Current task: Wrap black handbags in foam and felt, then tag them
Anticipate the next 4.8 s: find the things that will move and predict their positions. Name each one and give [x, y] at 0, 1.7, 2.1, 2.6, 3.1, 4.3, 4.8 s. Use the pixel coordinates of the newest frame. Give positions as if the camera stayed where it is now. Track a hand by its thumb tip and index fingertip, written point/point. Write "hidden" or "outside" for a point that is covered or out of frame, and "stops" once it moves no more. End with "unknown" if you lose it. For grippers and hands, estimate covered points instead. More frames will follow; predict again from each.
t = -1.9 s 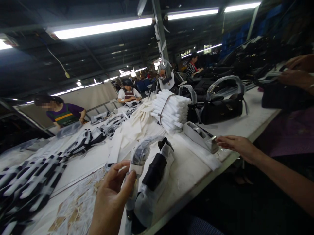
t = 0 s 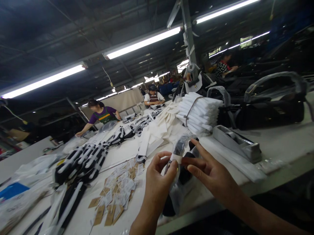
black handbag in translucent wrap: [180, 175] [162, 175] [162, 175] [162, 175] [162, 175] [167, 175] [169, 177]
brown hang tag with white string: hidden hidden [142, 166] [132, 158] [140, 153] [142, 173] [144, 173]
left hand: [177, 160]/[171, 156] [146, 166]/[145, 166] [141, 159]/[140, 160] [129, 139]/[132, 135] [132, 130]/[134, 124] [140, 175]/[141, 175] [145, 170]/[147, 170]
right hand: [189, 165]/[192, 141] [196, 168]/[196, 148] [184, 180]/[179, 171] [150, 156]/[146, 147] [155, 157]/[155, 157] [150, 164]/[155, 169] [145, 169]/[150, 174]

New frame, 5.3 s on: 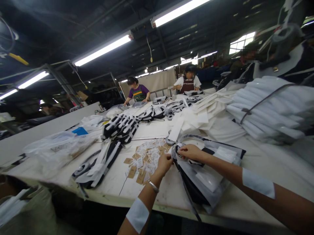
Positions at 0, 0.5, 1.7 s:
brown hang tag with white string: [177, 155] [180, 161] [168, 159]
left hand: [175, 156]/[175, 158] [165, 156]/[167, 157] [171, 161]/[167, 153]
right hand: [178, 153]/[180, 157] [174, 153]/[175, 160] [172, 160]/[171, 163]

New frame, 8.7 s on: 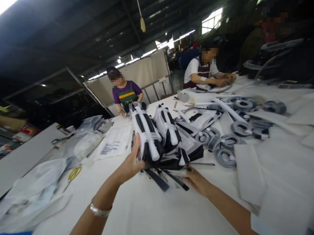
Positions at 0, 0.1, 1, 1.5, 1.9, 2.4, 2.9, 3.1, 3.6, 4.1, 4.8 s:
stack of wrapped black handbags: [159, 140] [157, 141] [156, 116] [154, 120] stops
right hand: [182, 172]/[181, 163] [179, 170]/[178, 161] [169, 150]/[167, 149] [178, 200]/[176, 199] unknown

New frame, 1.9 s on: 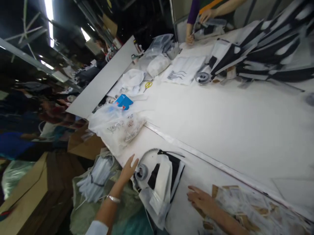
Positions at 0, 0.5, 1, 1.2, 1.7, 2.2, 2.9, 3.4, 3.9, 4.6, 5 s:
black handbag with foam strip and coiled strap: [162, 184] [160, 182] [161, 180] [159, 181] [159, 185] [155, 190] [155, 190] [156, 188] [157, 187] [156, 189] [157, 187]
left hand: [138, 158]/[135, 154] [155, 177]/[155, 170] [173, 180]/[161, 167] [172, 180]/[164, 167] [174, 187]/[172, 174] [172, 195]/[174, 184] [171, 196]/[177, 189] [173, 197]/[180, 190] [173, 195]/[180, 189] [177, 197]/[178, 189] [177, 194]/[180, 190]
right hand: [189, 191]/[187, 191] [167, 188]/[174, 178] [172, 192]/[173, 187] [185, 182]/[184, 179] [182, 165]/[179, 166] [177, 173]/[168, 174] [188, 200]/[181, 199] [199, 215]/[190, 213] [197, 233]/[191, 228] [181, 190]/[178, 187] [197, 213]/[186, 208]

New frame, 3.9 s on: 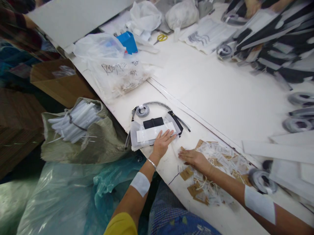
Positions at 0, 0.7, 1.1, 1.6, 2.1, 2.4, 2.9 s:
right hand: [184, 161]/[179, 160] [177, 135]/[174, 134] [186, 152]/[178, 148] [185, 159]/[178, 157] [182, 142]/[175, 143] [174, 127]/[169, 128] [168, 126]/[170, 125]

